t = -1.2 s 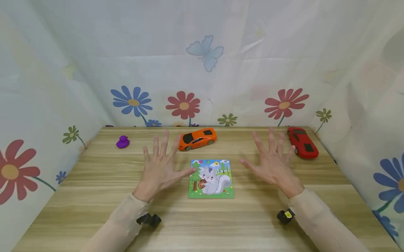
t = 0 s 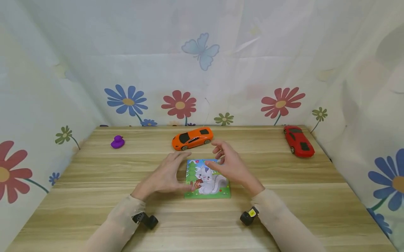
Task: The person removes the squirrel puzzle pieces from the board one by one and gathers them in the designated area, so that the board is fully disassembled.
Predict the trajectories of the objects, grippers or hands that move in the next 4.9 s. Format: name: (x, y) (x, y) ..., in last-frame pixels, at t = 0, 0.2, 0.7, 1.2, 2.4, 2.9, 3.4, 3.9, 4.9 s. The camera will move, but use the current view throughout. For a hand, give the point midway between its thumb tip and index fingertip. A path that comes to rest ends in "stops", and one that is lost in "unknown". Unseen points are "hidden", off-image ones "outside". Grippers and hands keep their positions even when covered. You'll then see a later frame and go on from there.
right hand: (204, 152) (202, 155) (196, 162) (195, 165) (194, 169) stops

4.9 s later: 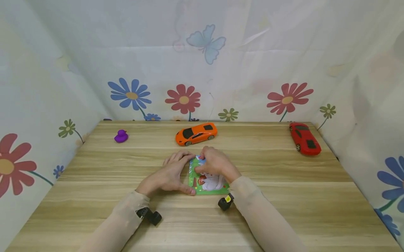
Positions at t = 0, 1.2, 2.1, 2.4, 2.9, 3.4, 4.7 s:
puzzle piece with treetop and sky: (198, 162) (198, 162) (198, 162) (198, 162) (199, 160) (200, 161) (241, 143)
right hand: (195, 164) (195, 163) (195, 164) (195, 162) (195, 163) (195, 162) (237, 143)

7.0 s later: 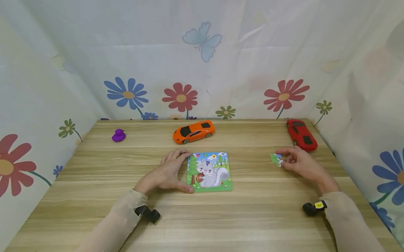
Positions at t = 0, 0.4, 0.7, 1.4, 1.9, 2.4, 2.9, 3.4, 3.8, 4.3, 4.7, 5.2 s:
right hand: (272, 158) (272, 158) (273, 156) (257, 136) (222, 137) (203, 152) (197, 165) (195, 170) stops

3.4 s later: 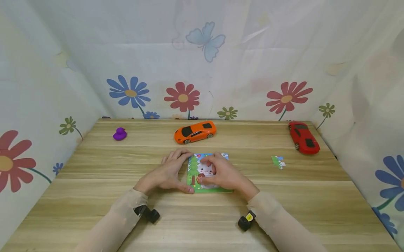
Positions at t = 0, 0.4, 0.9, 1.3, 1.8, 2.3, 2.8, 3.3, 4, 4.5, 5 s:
puzzle piece with squirrel face: (198, 171) (198, 171) (198, 171) (199, 170) (199, 170) (200, 169) (200, 167) (212, 157) (249, 141) (271, 144) (283, 155)
right hand: (196, 170) (195, 171) (194, 171) (195, 171) (195, 171) (194, 172) (196, 168) (206, 157) (243, 142) (264, 145) (277, 155)

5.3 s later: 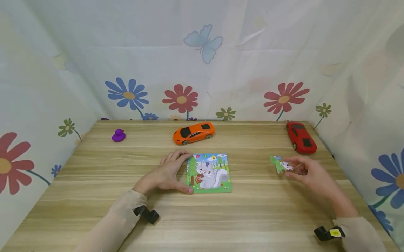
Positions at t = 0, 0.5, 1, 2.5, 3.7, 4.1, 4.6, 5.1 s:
puzzle piece with squirrel face: (284, 167) (283, 178) stops
right hand: (277, 166) (276, 177) (277, 178) (275, 156) (216, 148) (209, 157) (203, 169) (198, 174)

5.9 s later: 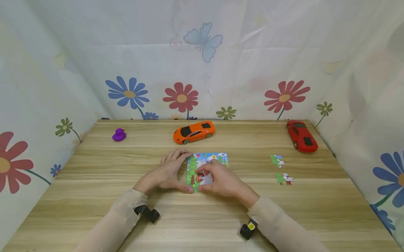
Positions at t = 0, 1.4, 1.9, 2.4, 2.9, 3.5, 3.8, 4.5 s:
puzzle piece with acorn and grass: (196, 181) (196, 180) (197, 180) (198, 176) (206, 167) (256, 146) (280, 145) (297, 169)
right hand: (193, 179) (193, 179) (193, 179) (194, 175) (203, 165) (250, 147) (273, 146) (290, 168)

